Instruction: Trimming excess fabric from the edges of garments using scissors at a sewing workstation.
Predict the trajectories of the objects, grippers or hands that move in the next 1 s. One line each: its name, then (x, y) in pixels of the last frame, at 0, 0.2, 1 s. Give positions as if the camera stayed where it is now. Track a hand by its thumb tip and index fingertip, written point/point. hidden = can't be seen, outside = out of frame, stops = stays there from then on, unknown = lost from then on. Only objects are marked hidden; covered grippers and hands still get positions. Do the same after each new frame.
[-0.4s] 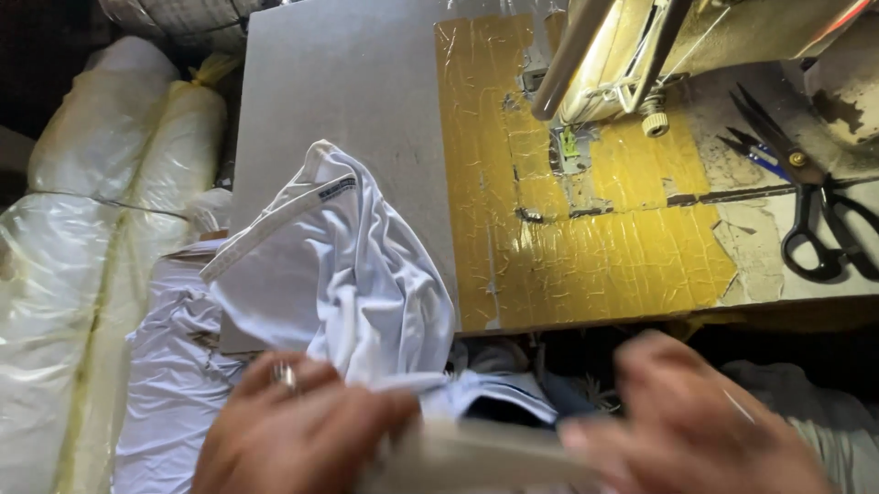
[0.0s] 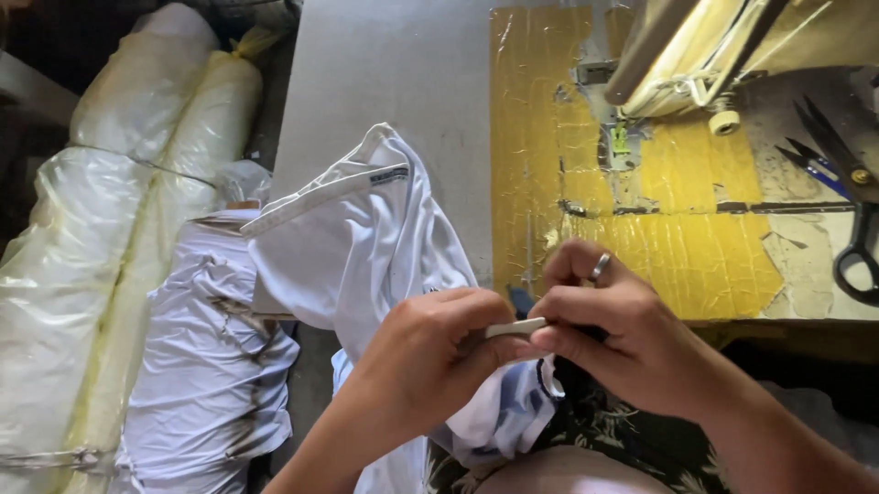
left hand: (536, 344)/(506, 335) (506, 317)/(478, 333) (517, 332)/(506, 298)
right hand: (535, 337)/(536, 327) (548, 331)/(546, 330) (539, 317)/(536, 320)

